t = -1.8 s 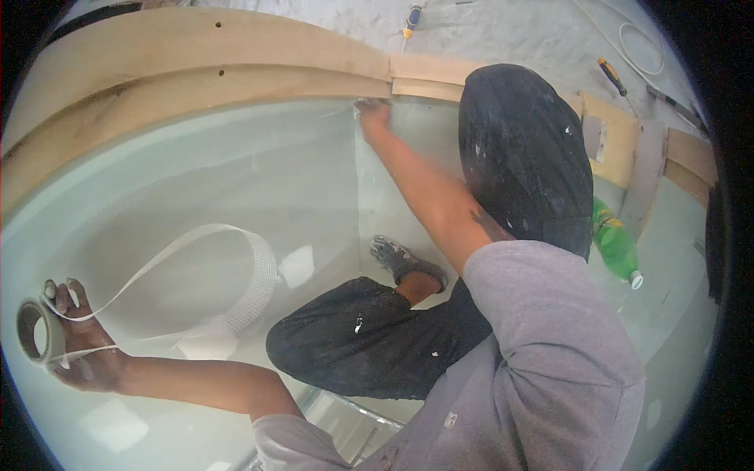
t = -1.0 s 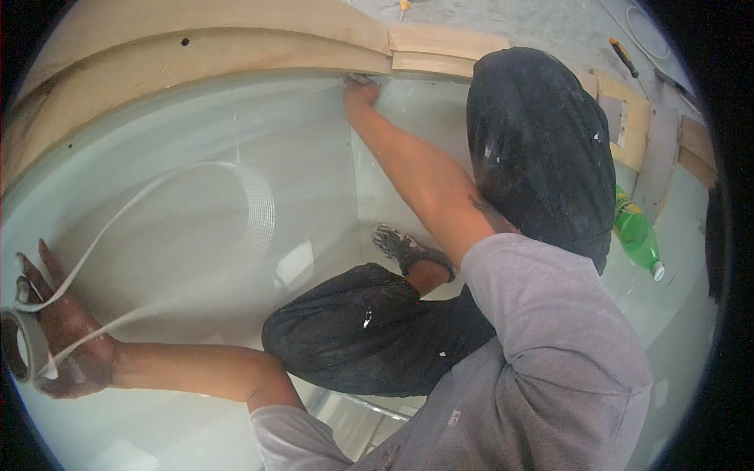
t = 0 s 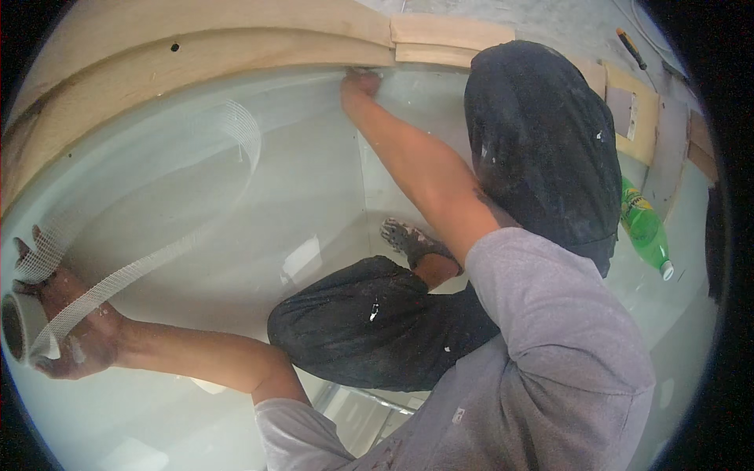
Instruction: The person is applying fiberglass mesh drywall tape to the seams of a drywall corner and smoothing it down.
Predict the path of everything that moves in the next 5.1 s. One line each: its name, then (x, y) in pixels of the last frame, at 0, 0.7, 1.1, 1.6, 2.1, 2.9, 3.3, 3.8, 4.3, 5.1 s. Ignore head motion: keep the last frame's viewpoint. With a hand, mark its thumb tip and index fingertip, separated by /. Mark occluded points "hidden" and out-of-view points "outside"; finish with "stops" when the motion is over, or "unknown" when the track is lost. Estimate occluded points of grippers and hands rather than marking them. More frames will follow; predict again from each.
roll of white mesh drywall tape: (22, 326) (26, 291) (28, 293) (30, 281) (33, 279) (36, 259) (28, 243) hidden hidden hidden
left hand: (36, 352)/(9, 281) (41, 317)/(30, 258) (42, 319)/(23, 263) (45, 309)/(30, 254) (44, 303)/(32, 246) (42, 270)/(37, 231) (26, 246)/(31, 210) (20, 291)/(14, 230) unknown
right hand: (355, 68)/(358, 64) (361, 62)/(373, 58) (358, 62)/(377, 64) (373, 75)/(386, 66) (356, 88)/(364, 63) (361, 89)/(360, 60) (314, 99)/(292, 71) (315, 89)/(301, 65) (308, 97)/(288, 66) (201, 107)/(162, 90)

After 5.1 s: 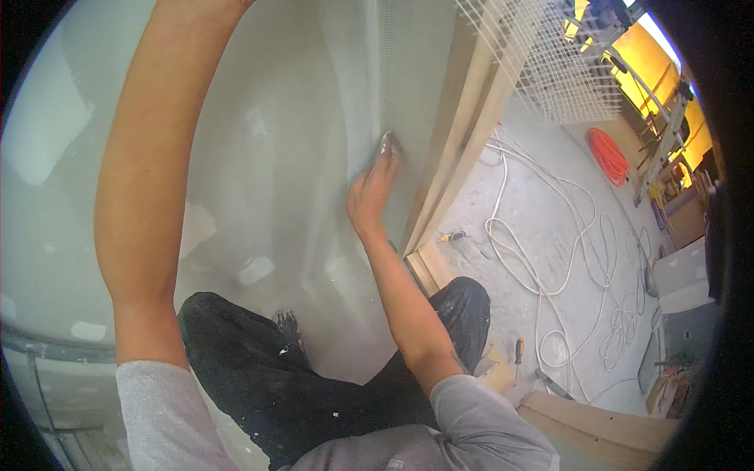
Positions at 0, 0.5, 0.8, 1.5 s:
right hand: (372, 164)/(386, 136) (371, 133)/(383, 98) (378, 129)/(390, 94) (378, 139)/(390, 103)

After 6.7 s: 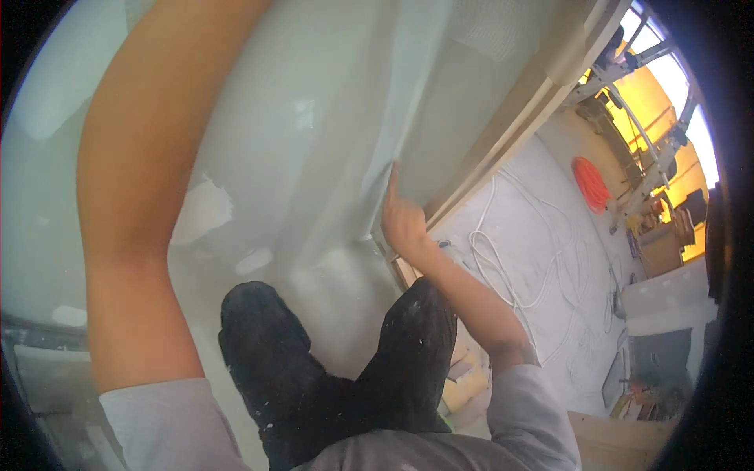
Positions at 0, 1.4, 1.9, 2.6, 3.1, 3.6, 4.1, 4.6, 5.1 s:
right hand: (397, 214)/(402, 170) (444, 79)/(467, 39) (436, 74)/(458, 35) (435, 40)/(448, 39) (472, 7)/(466, 3) unknown

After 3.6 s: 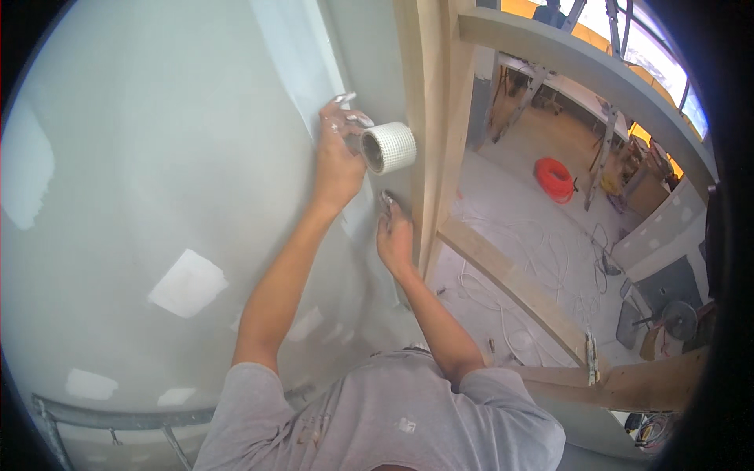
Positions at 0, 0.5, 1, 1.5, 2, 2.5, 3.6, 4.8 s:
roll of white mesh drywall tape: (389, 147) (379, 140) (376, 121) (350, 104) (322, 69) (307, 37) outside outside
left hand: (376, 142)/(349, 95) (350, 138)/(359, 98) (374, 142)/(364, 87) (329, 112)/(352, 69) (311, 83)/(330, 39) (312, 61)/(317, 3) (274, 6)/outside outside
right hand: (385, 212)/(389, 194) (372, 167)/(384, 149) (383, 143)/(402, 118) (352, 159)/(365, 129) (338, 145)/(341, 111) (344, 140)/(338, 99) (333, 146)/(335, 103) (360, 131)/(356, 96)

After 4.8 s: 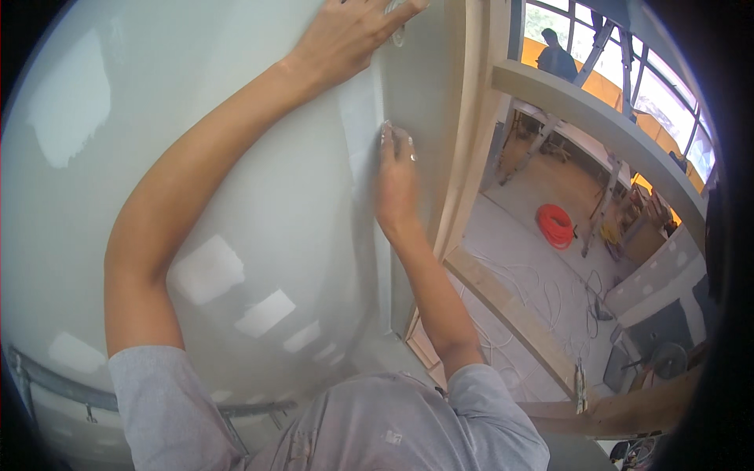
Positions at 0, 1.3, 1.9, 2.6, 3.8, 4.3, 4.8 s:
roll of white mesh drywall tape: (396, 26) outside outside outside outside outside outside
silver and yellow utility knife: (580, 384) (580, 384) (580, 384) (580, 384) (580, 384) (580, 384) (572, 347)
left hand: (385, 23)/outside (351, 7)/outside outside outside outside outside unknown
right hand: (391, 155)/(393, 124) (356, 83)/(358, 36) (355, 61)/(361, 27) (361, 67)/(362, 23) (370, 78)/(360, 27) (353, 170)/(339, 128) (577, 371)/(587, 364)

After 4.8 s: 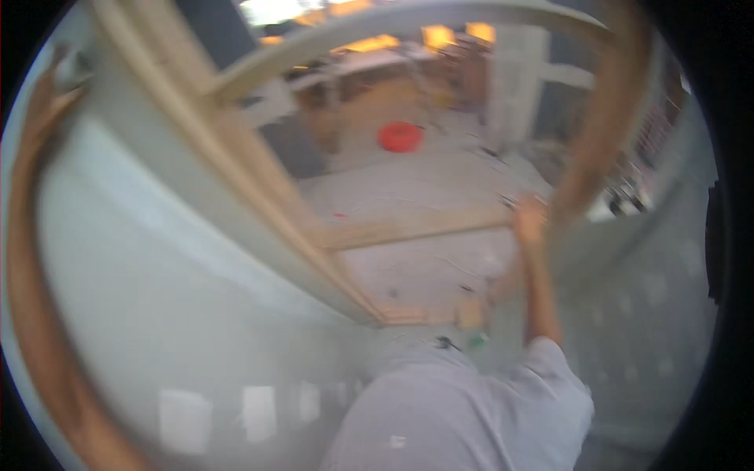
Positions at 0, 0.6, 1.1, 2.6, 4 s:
roll of white mesh drywall tape: (105, 65) (102, 74) (94, 93) (111, 106) (95, 129)
silver and yellow utility knife: (512, 205) (420, 224) (186, 150) (167, 105) (148, 149)
right hand: (535, 214)/(537, 203) (422, 237)/(426, 212) (180, 197)/(176, 160) (162, 143)/(165, 113) (153, 178)/(148, 157)

